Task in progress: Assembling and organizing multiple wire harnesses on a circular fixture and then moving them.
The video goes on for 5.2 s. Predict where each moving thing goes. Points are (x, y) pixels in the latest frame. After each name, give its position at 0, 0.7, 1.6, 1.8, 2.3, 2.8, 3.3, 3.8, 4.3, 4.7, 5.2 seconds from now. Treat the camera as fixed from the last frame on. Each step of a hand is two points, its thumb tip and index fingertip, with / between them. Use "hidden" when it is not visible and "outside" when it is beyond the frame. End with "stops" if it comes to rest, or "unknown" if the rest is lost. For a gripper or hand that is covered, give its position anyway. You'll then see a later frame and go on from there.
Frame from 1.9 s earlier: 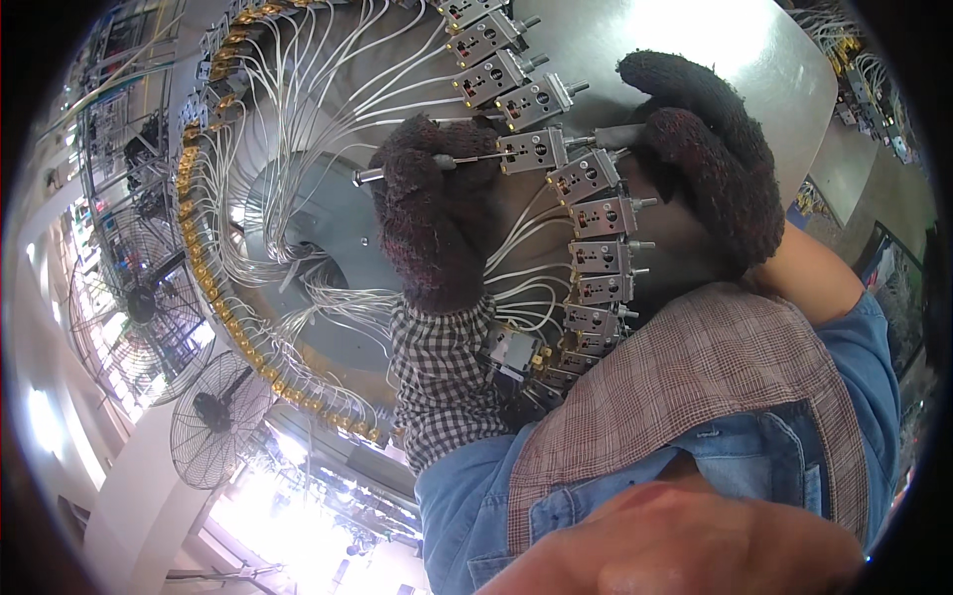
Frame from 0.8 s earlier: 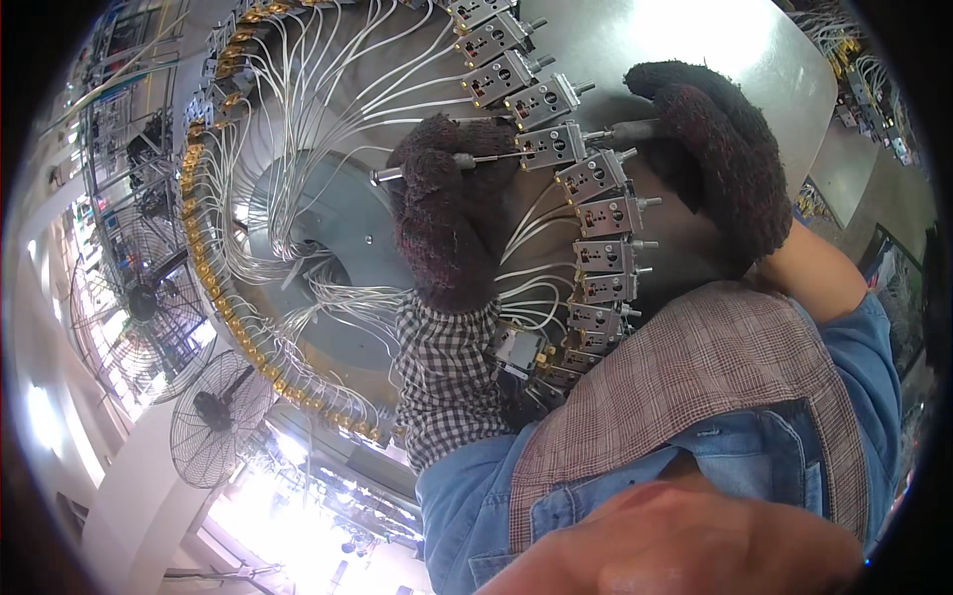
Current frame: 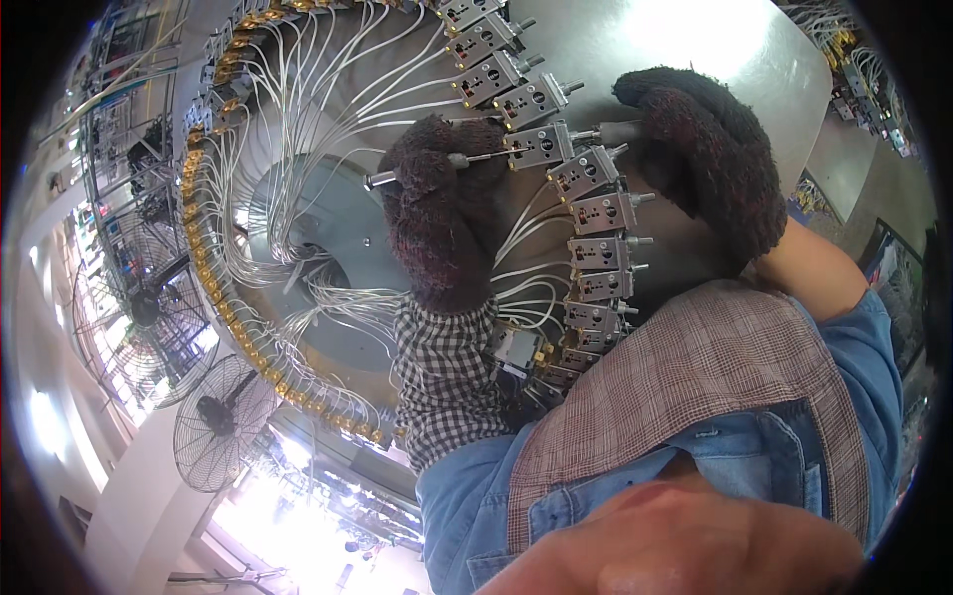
slim metal screwdriver: (441, 167) (432, 171) (433, 163) (432, 160) (378, 156) (631, 121) stops
dark-handled adjusting tool: (621, 132) (617, 133) (618, 128) (629, 126) (633, 74) (638, 67) (635, 77) (632, 87) stops
smaller bundle of wire harnesses: (381, 321) (381, 321) (381, 321) (381, 321) (381, 321) (381, 321) (396, 352) (429, 278) (424, 304) (344, 386) (272, 350)
larger bundle of wire harnesses: (337, 104) (337, 104) (337, 104) (337, 104) (337, 104) (337, 104) (337, 104) (337, 104) (270, 139) (290, 112) (304, 85)
left hand: (425, 161)/(444, 139) (421, 160)/(431, 135) (411, 165)/(432, 144) (411, 161)/(428, 135) (345, 165)/(361, 120) (589, 162)/(580, 86) (309, 347)/(299, 314) (357, 247)/(342, 272) (366, 283)/(359, 285) (327, 337)/(311, 320) (281, 318)/(260, 296)
right hand: (652, 137)/(632, 85) (650, 170)/(627, 104) (663, 107)/(628, 73) (669, 111)/(636, 77) (664, 100)/(654, 48) (670, 76)/(654, 18) (642, 108)/(614, 50) outside (327, 165)/(270, 162) (340, 142)/(287, 147) (329, 128)/(291, 136)

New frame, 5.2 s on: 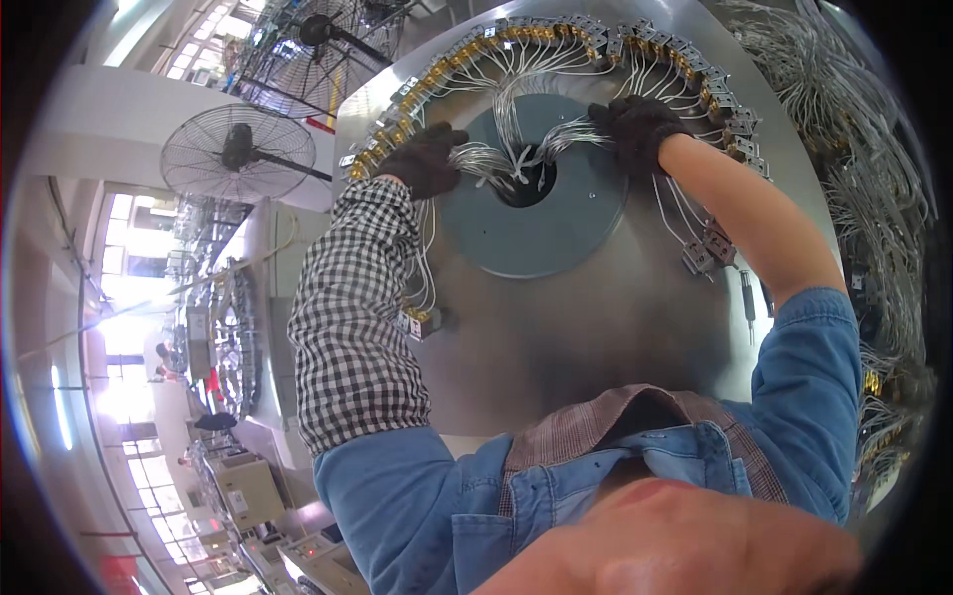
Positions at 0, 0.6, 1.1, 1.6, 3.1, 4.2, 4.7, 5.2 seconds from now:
smaller bundle of wire harnesses: (417, 164) (419, 164) (414, 168) (415, 169) (402, 286) (334, 236) (349, 206) (368, 229)
larger bundle of wire harnesses: (633, 104) (634, 101) (543, 36) (541, 74) (625, 60) (550, 43) (542, 35) (539, 31)
left hand: (461, 161)/(466, 135) (485, 170)/(482, 154) (492, 172)/(490, 158) (488, 183)/(485, 171) (384, 220)/(383, 217) (383, 199)/(383, 196) (374, 217)/(376, 218) (357, 209)/(355, 204)
right hand: (624, 139)/(602, 112) (608, 123)/(606, 115) (538, 80)/(528, 83) (540, 96)/(518, 104) (600, 28)/(602, 25) (531, 48)/(529, 54) stops

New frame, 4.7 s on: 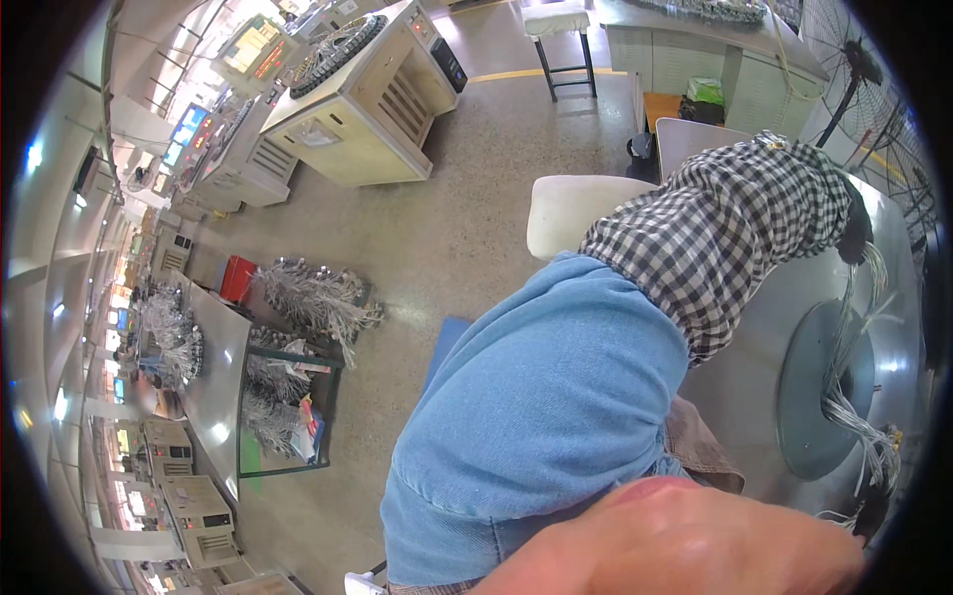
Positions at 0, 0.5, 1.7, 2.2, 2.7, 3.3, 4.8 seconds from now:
smaller bundle of wire harnesses: (864, 245) (832, 235) (570, 232) (414, 256) (356, 302) (341, 362) (209, 331)
larger bundle of wire harnesses: (876, 454) (878, 456) (853, 523) hidden hidden (479, 70) (248, 207)
left hand: (851, 266)/(846, 260) (852, 239)/(851, 231) (531, 126)/(539, 120) (374, 231)/(377, 224) (321, 303)/(311, 300) (304, 391)/(303, 393) (176, 344)/(177, 344)

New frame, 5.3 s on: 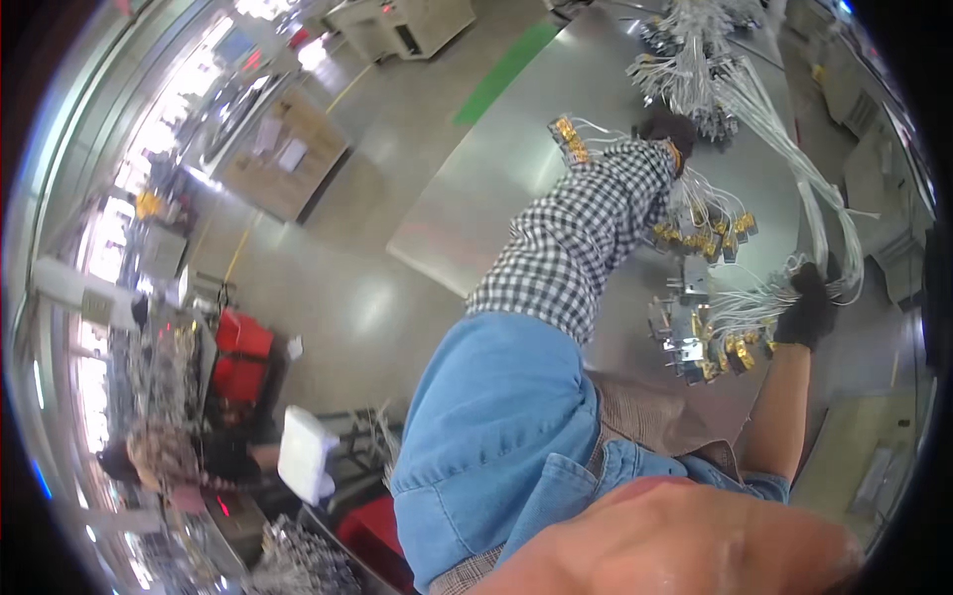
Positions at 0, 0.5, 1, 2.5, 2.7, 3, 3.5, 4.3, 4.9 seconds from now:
larger bundle of wire harnesses: (759, 305) (702, 238) (703, 244) hidden hidden hidden hidden hidden hidden
left hand: (688, 145)/(677, 142) (710, 144)/(692, 119) (697, 152)/(677, 110) outside outside outside outside (290, 588)/(288, 580) (272, 571)/(270, 558)
right hand: (807, 270)/(824, 254) (713, 197)/(751, 207) (712, 267)/(744, 240) (461, 555)/(455, 546) (458, 571)/(457, 564) (378, 577)/(372, 571) (301, 553)/(299, 542) (265, 565)/(258, 549) (267, 567)/(262, 555)

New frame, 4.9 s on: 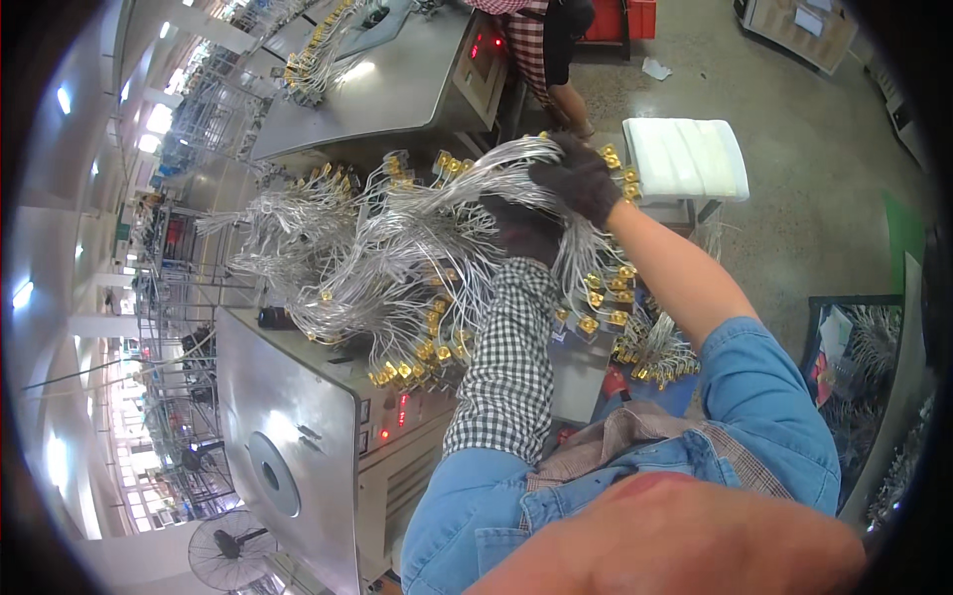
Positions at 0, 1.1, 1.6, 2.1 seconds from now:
thick bundle of wire harnesses: (543, 201) (677, 342) (397, 520) (285, 577)
left hand: (529, 189)/(531, 162) (624, 403)/(647, 373) outside/(327, 583) outside/(241, 585)
right hand: (533, 173)/(540, 144) (695, 431)/(710, 413) outside (237, 589)/(229, 574)

